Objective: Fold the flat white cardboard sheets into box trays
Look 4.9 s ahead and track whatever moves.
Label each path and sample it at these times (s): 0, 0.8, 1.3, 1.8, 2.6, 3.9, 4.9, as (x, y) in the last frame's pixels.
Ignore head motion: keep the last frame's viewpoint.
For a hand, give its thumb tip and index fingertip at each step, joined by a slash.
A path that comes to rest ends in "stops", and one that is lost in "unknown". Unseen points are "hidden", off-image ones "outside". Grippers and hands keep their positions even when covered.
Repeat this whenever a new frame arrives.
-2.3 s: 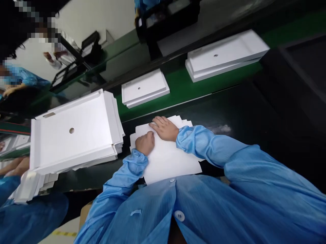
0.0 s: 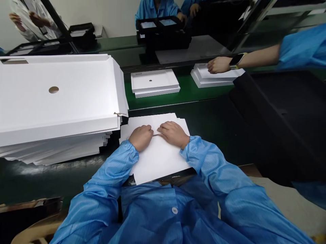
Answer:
white die-cut cardboard sheet: (157, 144) (157, 140) (154, 139) (154, 140) (156, 140) (157, 137) (152, 140)
left hand: (148, 134)/(151, 137) (146, 130)/(151, 120) (145, 130)/(144, 124) (145, 130)/(145, 126) (145, 130)/(146, 125) (146, 128)/(146, 124) (134, 133)/(133, 127)
right hand: (158, 134)/(158, 130) (156, 127)/(153, 123) (153, 129)/(153, 122) (154, 129)/(155, 126) (161, 126)/(158, 123) (168, 125)/(165, 118) (169, 126)/(167, 119)

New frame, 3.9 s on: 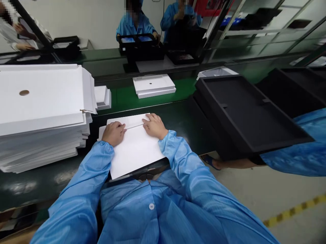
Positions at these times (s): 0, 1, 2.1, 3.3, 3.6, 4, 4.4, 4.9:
white die-cut cardboard sheet: (135, 138) (131, 141) (130, 147) (130, 147) (130, 147) (129, 148) (128, 149) (132, 145)
left hand: (125, 130)/(126, 127) (113, 135)/(114, 130) (115, 139)/(118, 137) (115, 138)/(116, 141) (114, 137)/(116, 138) stops
right hand: (144, 126)/(142, 121) (145, 127)/(144, 122) (115, 140)/(117, 137) (121, 137)/(120, 139) (120, 136)/(119, 138) (118, 137)/(118, 139) (117, 136)/(117, 135) (145, 126)/(144, 126)

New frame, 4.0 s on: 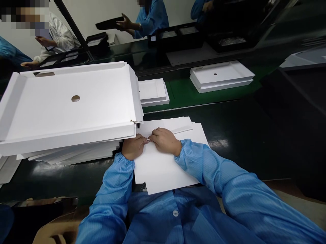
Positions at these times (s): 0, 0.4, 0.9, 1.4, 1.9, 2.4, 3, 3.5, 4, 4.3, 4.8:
white die-cut cardboard sheet: (163, 152) (162, 154) (166, 150) (166, 148) (173, 151) (178, 149) (174, 148) (171, 149) (172, 148) (171, 152) (170, 152)
left hand: (146, 140)/(146, 142) (144, 138)/(145, 140) (145, 138)/(145, 140) (143, 136)/(144, 134) (139, 165)/(134, 157) (157, 139)/(147, 129) (156, 124)/(153, 117) (151, 127)/(147, 120) (148, 131)/(144, 123) (144, 137)/(139, 128) (144, 138)/(138, 130)
right hand: (152, 138)/(150, 140) (151, 138)/(150, 136) (182, 128)/(180, 128) (183, 129)/(182, 128) (198, 134)/(197, 135) (214, 152)/(212, 155) (210, 164)/(207, 157) (205, 160)/(211, 163) (208, 154)/(214, 158) (207, 154)/(213, 157) (205, 154)/(212, 157)

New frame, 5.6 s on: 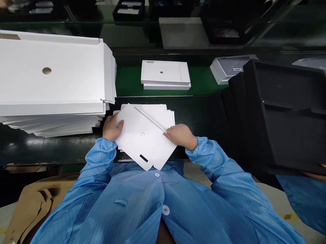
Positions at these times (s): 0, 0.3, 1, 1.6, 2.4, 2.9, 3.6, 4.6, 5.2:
left hand: (122, 121)/(118, 113) (122, 121)/(118, 113) (122, 121)/(118, 113) (124, 121)/(120, 112) (138, 114)/(145, 103) (134, 117)/(137, 116) (141, 123)/(141, 120) (141, 115)/(142, 113) (140, 115)/(139, 110)

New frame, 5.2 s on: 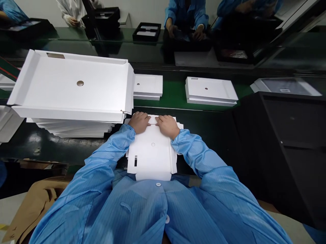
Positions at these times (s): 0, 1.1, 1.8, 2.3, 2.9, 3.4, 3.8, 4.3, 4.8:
white die-cut cardboard sheet: (153, 145) (152, 144) (152, 143) (152, 143) (152, 145) (152, 144) (153, 144) (157, 142) (157, 136)
left hand: (150, 124)/(149, 119) (149, 122)/(150, 120) (149, 120)/(149, 119) (146, 120)/(148, 119) (146, 121)/(148, 121) (145, 121)/(148, 121) (144, 119)/(146, 121) (143, 121)/(141, 112) (139, 124)/(142, 119)
right hand: (156, 123)/(156, 119) (158, 121)/(157, 121) (158, 120)/(158, 119) (158, 120)/(158, 120) (159, 121)/(159, 121) (160, 121)/(159, 119) (164, 120)/(162, 121) (172, 120)/(171, 120) (185, 131)/(182, 133)

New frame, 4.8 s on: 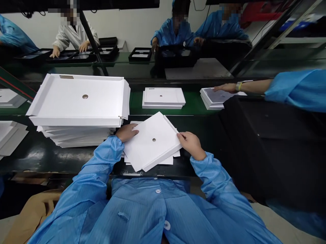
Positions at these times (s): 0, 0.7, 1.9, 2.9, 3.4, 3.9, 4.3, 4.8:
white die-cut cardboard sheet: (154, 141) (146, 148) (150, 154) (151, 152) stops
left hand: (138, 131)/(140, 127) (136, 132)/(138, 129) (150, 149)/(150, 140) (149, 144)/(151, 144) (148, 141)/(150, 143) (150, 140)/(149, 134) (148, 139)/(149, 136) (147, 139)/(149, 134)
right hand: (179, 135)/(177, 137) (165, 134)/(165, 131) (157, 151)/(158, 141) (155, 147)/(157, 144) (155, 140)/(157, 143) (155, 141)/(155, 134) (156, 139)/(156, 137) (157, 139)/(154, 133)

